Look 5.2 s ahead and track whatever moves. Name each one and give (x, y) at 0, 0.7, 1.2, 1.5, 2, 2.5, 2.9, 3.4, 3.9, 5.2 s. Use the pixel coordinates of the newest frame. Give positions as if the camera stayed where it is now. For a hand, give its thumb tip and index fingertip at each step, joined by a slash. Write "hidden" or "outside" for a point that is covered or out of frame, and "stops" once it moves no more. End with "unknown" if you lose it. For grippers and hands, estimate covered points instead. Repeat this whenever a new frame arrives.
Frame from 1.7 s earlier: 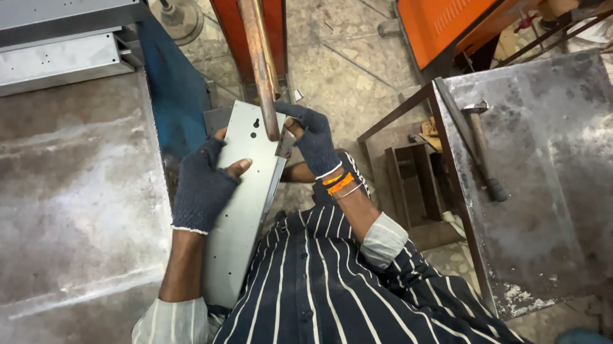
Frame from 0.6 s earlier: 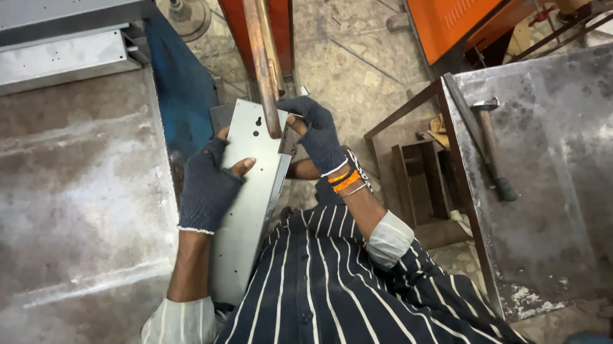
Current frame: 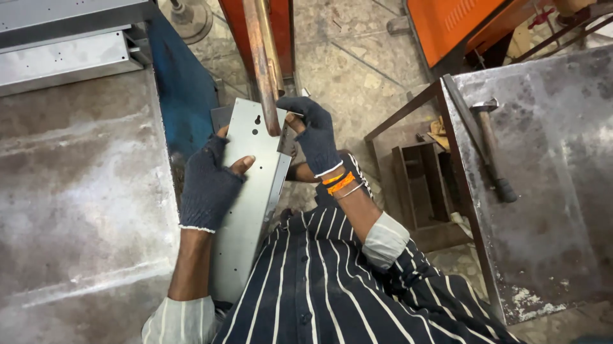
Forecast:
grey sheet-metal frame with crossbars: (245, 195) (248, 197) (243, 199) (242, 198) (241, 187) (237, 188) (234, 191) (240, 188) (217, 180) (214, 182)
left hand: (253, 158)/(234, 126) (254, 161)/(234, 129) (252, 162)/(231, 130) (252, 162)/(230, 131) (249, 150)/(229, 120) (245, 157)/(228, 125) (244, 159)/(232, 126) (243, 140)/(222, 113) (230, 133)/(213, 116) (235, 129)/(224, 127)
right hand: (286, 114)/(282, 104) (273, 142)/(286, 107) (266, 153)/(284, 109) (273, 152)/(285, 112) (268, 138)/(284, 101) (266, 148)/(282, 109) (266, 152)/(279, 113) (274, 142)/(286, 100) (266, 161)/(282, 118) (268, 163)/(291, 126)

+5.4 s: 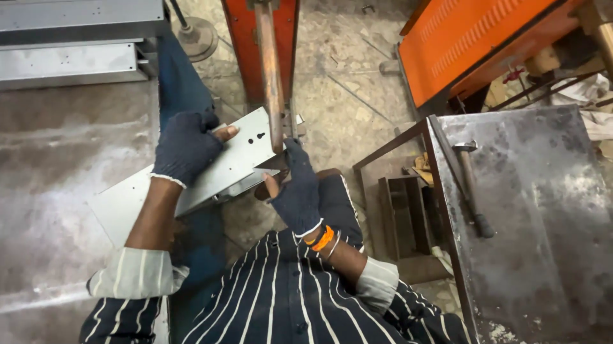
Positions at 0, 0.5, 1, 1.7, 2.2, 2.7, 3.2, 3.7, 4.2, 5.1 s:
grey sheet-metal frame with crossbars: (202, 180) (202, 180) (230, 222) (334, 342) (385, 293) (468, 282) (575, 343) outside outside outside
small flat metal pieces: hidden hidden hidden (337, 225) (399, 215) (442, 185) (460, 176) (447, 178) (462, 176) (460, 186)
left hand: (235, 128)/(218, 129) (231, 130)/(216, 141) (239, 162)/(229, 176) (338, 238)/(328, 215) (403, 228)/(390, 224) (446, 200)/(439, 191) (469, 175)/(465, 181) (458, 173)/(450, 182) (476, 173)/(463, 184) (474, 182)/(459, 193)
right hand: (264, 173)/(286, 142) (275, 177)/(284, 141) (303, 174)/(299, 155) (358, 232)/(358, 226) (395, 269)/(406, 249) (414, 277)/(434, 278) (501, 317)/(537, 325) outside outside outside

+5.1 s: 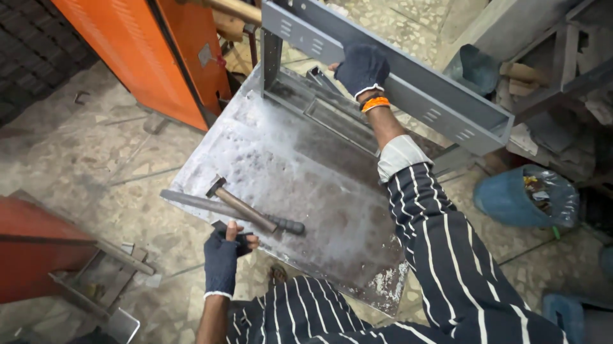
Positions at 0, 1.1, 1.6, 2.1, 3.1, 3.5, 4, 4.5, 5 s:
grey sheet-metal frame with crossbars: (369, 96) (222, 275) stops
long flat file with black handle: (233, 211) (236, 210) (237, 211) (227, 227) outside outside outside outside outside
small flat metal pieces: (231, 232) (211, 245) (196, 272) outside outside outside outside outside outside
left hand: (232, 223)/(242, 230) (211, 238)/(231, 247) (195, 267)/(217, 271) outside outside outside outside outside outside
right hand: (329, 68)/(345, 56) (255, 217)/(251, 190) (273, 220)/(268, 202) (252, 227)/(254, 221) outside outside outside outside outside

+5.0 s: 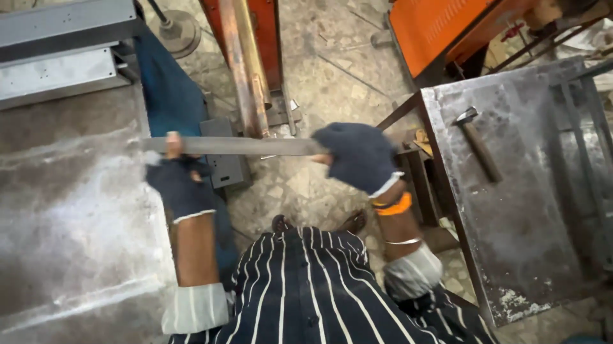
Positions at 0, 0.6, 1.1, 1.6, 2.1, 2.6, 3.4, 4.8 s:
grey sheet-metal frame: hidden hidden (120, 214) (120, 214) (120, 214) (120, 214) (120, 214) (17, 210)
long flat file with black handle: (257, 147) (292, 142) (302, 118) (301, 123) (253, 153) (430, 166) (447, 138) (462, 147)
small flat metal pieces: (158, 159) (200, 152) (202, 129) (201, 142) (144, 166) (336, 183) (288, 176) hidden
left hand: (173, 135)/(171, 146) (216, 134)/(210, 143) (219, 108)/(218, 117) (214, 120)/(218, 132) (155, 141)/(161, 149) (346, 184)/(349, 187) (299, 171)/(300, 179) (136, 185)/(131, 188)
right hand: (307, 157)/(315, 140) (342, 156)/(345, 140) (369, 138)/(372, 113) (368, 128)/(365, 108) (314, 171)/(316, 148) (442, 197)/(455, 196) (455, 162)/(462, 161) (293, 214)/(292, 205)

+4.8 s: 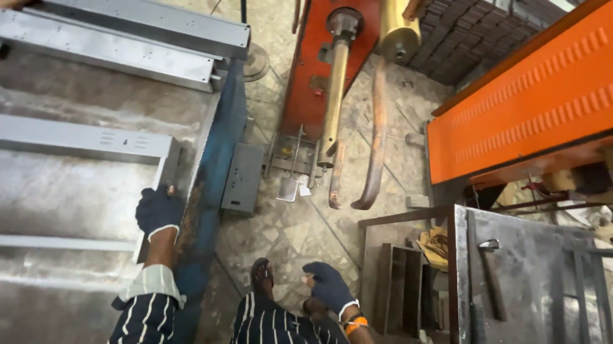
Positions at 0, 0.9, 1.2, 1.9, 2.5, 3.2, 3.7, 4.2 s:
grey sheet-metal frame: (81, 186) outside outside outside outside outside outside outside
small flat metal pieces: hidden hidden hidden hidden (477, 257) hidden hidden (509, 250)
left hand: (173, 190)/(166, 190) (300, 280)/(302, 273) (392, 297)/(387, 291) (440, 302)/(442, 321) (474, 298)/(495, 252) (503, 314)/(519, 277) (504, 312)/(526, 279) (500, 294)/(518, 258)
right hand: (304, 281)/(305, 271) (329, 265)/(325, 256) (388, 268)/(367, 261) (474, 311)/(454, 288) outside/(531, 329) outside/(538, 338) outside/(536, 341) outside/(538, 342)

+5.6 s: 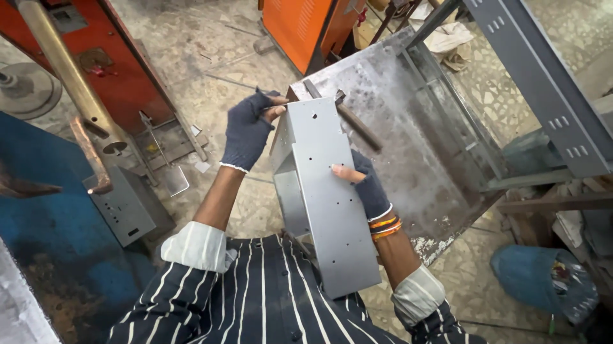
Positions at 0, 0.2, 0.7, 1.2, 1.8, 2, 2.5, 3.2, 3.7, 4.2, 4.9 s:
grey sheet-metal frame: (324, 196) (327, 194) (330, 191) (332, 198) (330, 211) (327, 214) (298, 247) (180, 243) (168, 244) (162, 245) (161, 245)
small flat metal pieces: (273, 103) (279, 100) (276, 99) (271, 111) (243, 172) (235, 189) (190, 233) (37, 221) (38, 200) hidden hidden
left hand: (283, 109)/(281, 101) (279, 106)/(282, 90) (276, 102)/(281, 99) (273, 112)/(281, 110) (247, 174)/(252, 165) (239, 191)/(240, 181) (199, 236)/(197, 222) (38, 220)/(45, 212) (48, 216)/(39, 200) (58, 235)/(51, 199) (55, 222)/(40, 187)
right hand: (339, 168)/(329, 154) (340, 166)/(328, 152) (339, 162)/(328, 150) (341, 170)/(324, 156) (309, 174)/(306, 182) (300, 177)/(309, 192) (265, 217)/(279, 223) (136, 209)/(151, 212) (139, 198)/(156, 203) (142, 203)/(159, 205) (145, 203)/(162, 204)

